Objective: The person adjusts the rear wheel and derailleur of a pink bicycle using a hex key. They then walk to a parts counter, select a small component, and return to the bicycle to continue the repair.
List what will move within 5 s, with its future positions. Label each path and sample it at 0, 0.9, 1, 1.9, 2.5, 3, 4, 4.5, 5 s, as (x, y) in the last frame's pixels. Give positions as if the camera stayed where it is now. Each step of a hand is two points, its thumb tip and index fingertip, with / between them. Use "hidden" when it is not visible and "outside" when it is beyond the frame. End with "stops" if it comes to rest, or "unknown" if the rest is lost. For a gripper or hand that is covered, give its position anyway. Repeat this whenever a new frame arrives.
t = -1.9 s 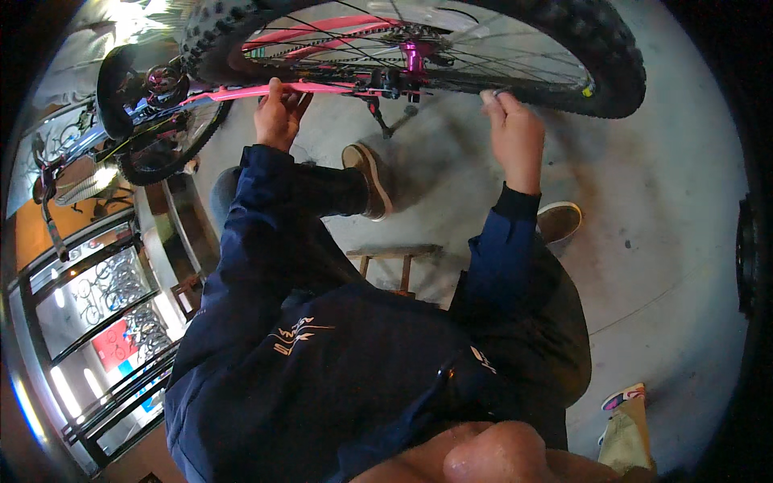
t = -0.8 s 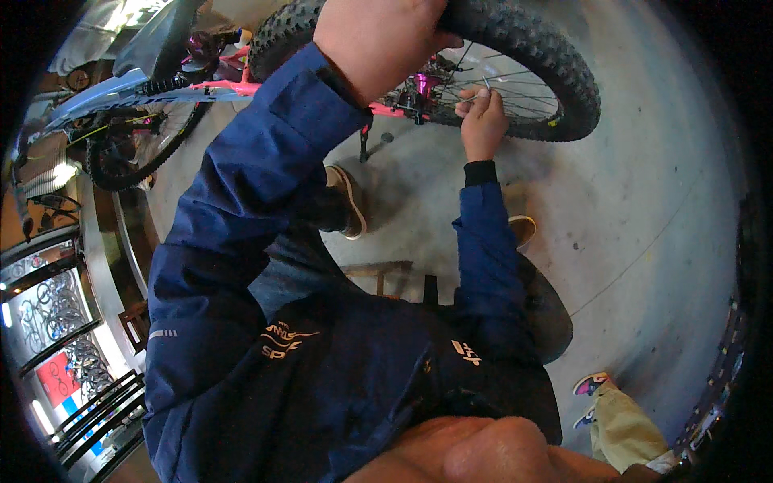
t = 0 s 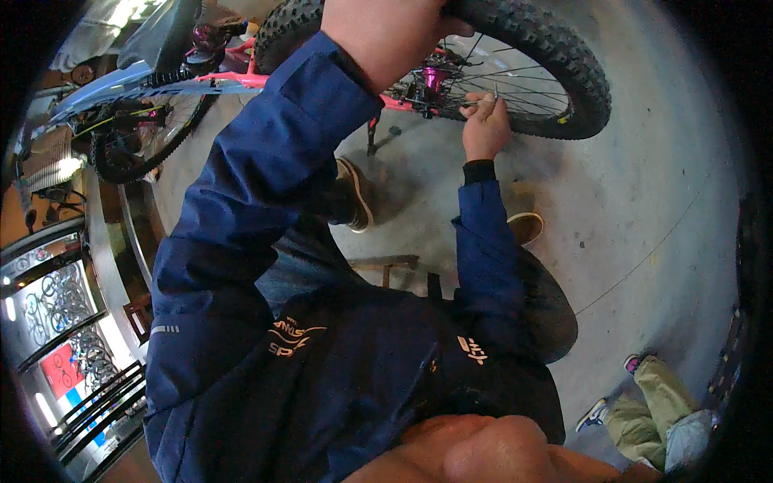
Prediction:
silver hex key: (481, 99) (479, 92) (478, 92) (482, 96) (523, 92) (486, 112) (472, 112) (474, 117) (495, 152)
pink and blue bicycle: (258, 81) (262, 80) (264, 79) (272, 77) (274, 76) (281, 72) (282, 68) (285, 79) (277, 81)
left hand: (451, 19)/outside (449, 17)/outside (449, 16)/outside (454, 23)/outside (451, 19)/outside (447, 19)/outside (452, 21)/outside (463, 29)/outside (316, 101)/(319, 101)
right hand: (488, 95)/(474, 99) (492, 81)/(483, 84) (491, 84)/(482, 88) (496, 89)/(483, 91) (518, 95)/(508, 91) (505, 111)/(496, 103) (492, 110)/(481, 106) (493, 115)/(483, 109) (530, 130)/(523, 129)

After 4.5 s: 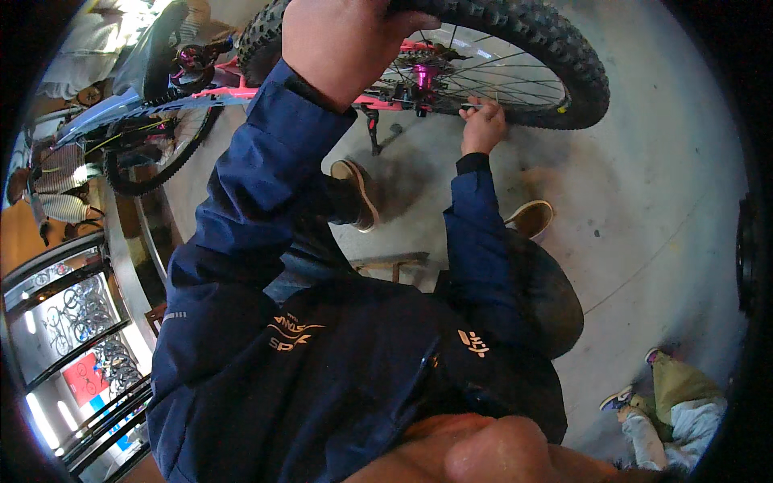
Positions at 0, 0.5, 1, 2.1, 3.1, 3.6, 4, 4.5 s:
silver hex key: (470, 106) (496, 140) (491, 136) hidden (418, 130) (399, 138) stops
pink and blue bicycle: (248, 93) (265, 91) (261, 101) (269, 121) (271, 94) stops
left hand: (415, 14)/outside (303, 106)/(309, 106) (290, 99)/(299, 100) (267, 114)/(277, 111) (311, 95)/(318, 96) (362, 106)/(362, 83) (387, 105)/(391, 88) (391, 103)/(393, 94)
right hand: (489, 102)/(478, 97) (529, 114)/(523, 114) (524, 114)/(520, 110) (497, 145)/(498, 145) (409, 125)/(405, 129) (399, 119)/(393, 135) stops

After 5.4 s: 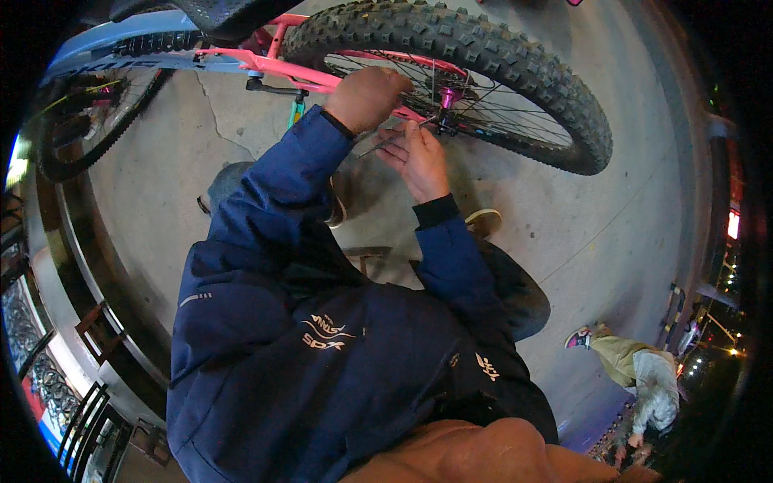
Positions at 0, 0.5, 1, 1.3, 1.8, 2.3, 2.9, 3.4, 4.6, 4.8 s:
silver hex key: (396, 136) (434, 144) (433, 158) (432, 159) (407, 160) (441, 165) (436, 153) (470, 131) (451, 166) (449, 167)
left hand: (397, 101)/(407, 89) (403, 114)/(407, 102) (404, 112)/(406, 110) (404, 112)/(406, 111) (403, 113)/(407, 112) (404, 113)/(411, 111) (406, 115)/(412, 111) (408, 114)/(414, 110) (409, 121)/(420, 107) (409, 120)/(420, 107)
right hand: (413, 122)/(395, 128) (430, 140)/(421, 151) (435, 141)/(426, 155) (433, 140)/(425, 154) (418, 135)/(406, 147) (436, 144)/(431, 158) (430, 159)/(426, 171) (481, 139)/(480, 128) (453, 156)/(448, 164) (451, 156)/(447, 166)

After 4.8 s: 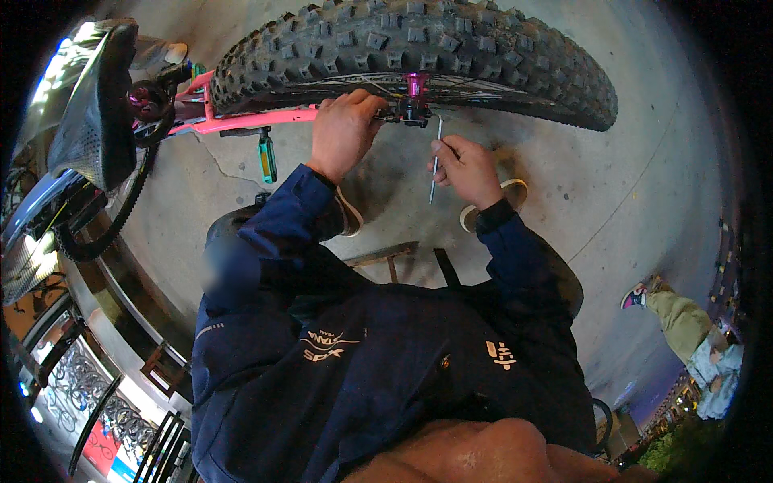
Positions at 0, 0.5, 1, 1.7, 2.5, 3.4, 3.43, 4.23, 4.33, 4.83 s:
silver hex key: (436, 158) (410, 155) (432, 138) (447, 127) hidden (414, 160) (413, 160) (420, 104) stops
left hand: (376, 122)/(382, 104) (375, 122)/(383, 104) (376, 123)/(383, 106) (385, 124)/(385, 106) (379, 159)/(370, 148) (382, 127)/(381, 112) (383, 127)/(382, 111) (389, 125)/(384, 108) stops
right hand: (434, 145)/(434, 157) (420, 134)/(413, 148) (420, 142)/(423, 145) (446, 131)/(451, 124) (451, 143)/(456, 135) (434, 122)/(433, 130) (433, 123)/(433, 130) (449, 101)/(446, 84) (448, 100)/(446, 82) (438, 100)/(430, 85)

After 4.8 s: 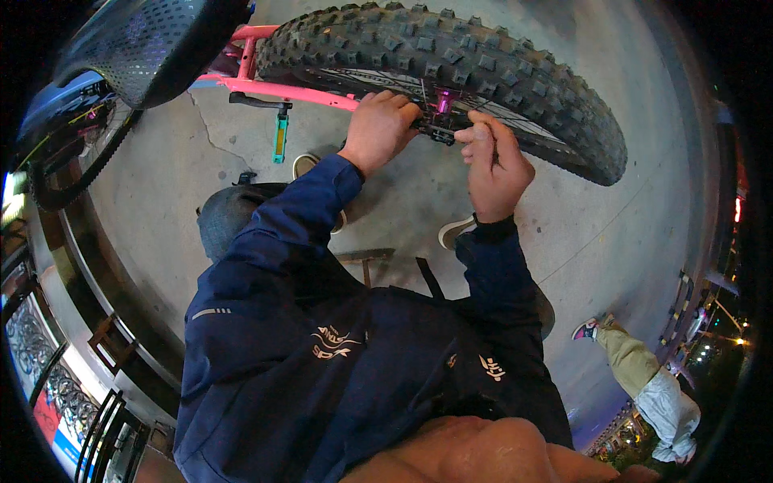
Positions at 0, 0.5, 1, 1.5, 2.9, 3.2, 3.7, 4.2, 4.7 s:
silver hex key: (464, 124) (471, 133) (497, 163) (515, 187) (376, 221) (397, 209) (475, 148) (468, 137) (466, 133)
pink and blue bicycle: (290, 92) (290, 92) (286, 81) (287, 98) (283, 109) (287, 106) (287, 90) stops
left hand: (413, 131)/(415, 116) (401, 124)/(400, 111) (299, 73)/(301, 70) (290, 89)/(292, 92) (282, 101)/(286, 99) (283, 98)/(287, 96) (287, 80)/(289, 79) (285, 80)/(288, 77) (388, 123)/(391, 99)
right hand: (482, 127)/(478, 112) (463, 128)/(455, 120) (544, 152)/(540, 147) (535, 162)/(549, 149) (372, 226)/(373, 215) (393, 209)/(394, 200) (477, 156)/(482, 146) (469, 140)/(472, 133) (468, 139)/(472, 131)

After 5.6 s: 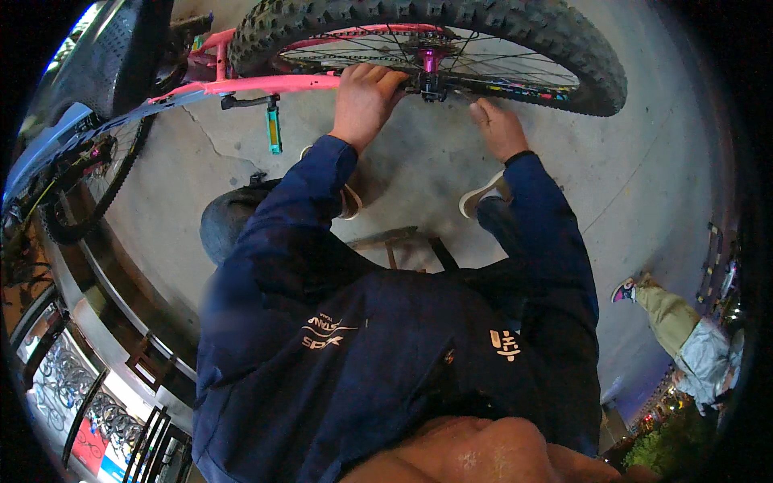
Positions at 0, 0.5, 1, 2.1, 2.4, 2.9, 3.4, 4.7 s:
silver hex key: (470, 99) (458, 107) (465, 102) (467, 96) (464, 99) (457, 94) (436, 86) (449, 98)
right hand: (472, 106)/(476, 104) (452, 114)/(444, 133) (465, 108)/(461, 98) (471, 100)/(476, 106) (465, 106)/(471, 118) (463, 100)/(463, 89) (439, 92)/(436, 81) (448, 104)/(460, 103)

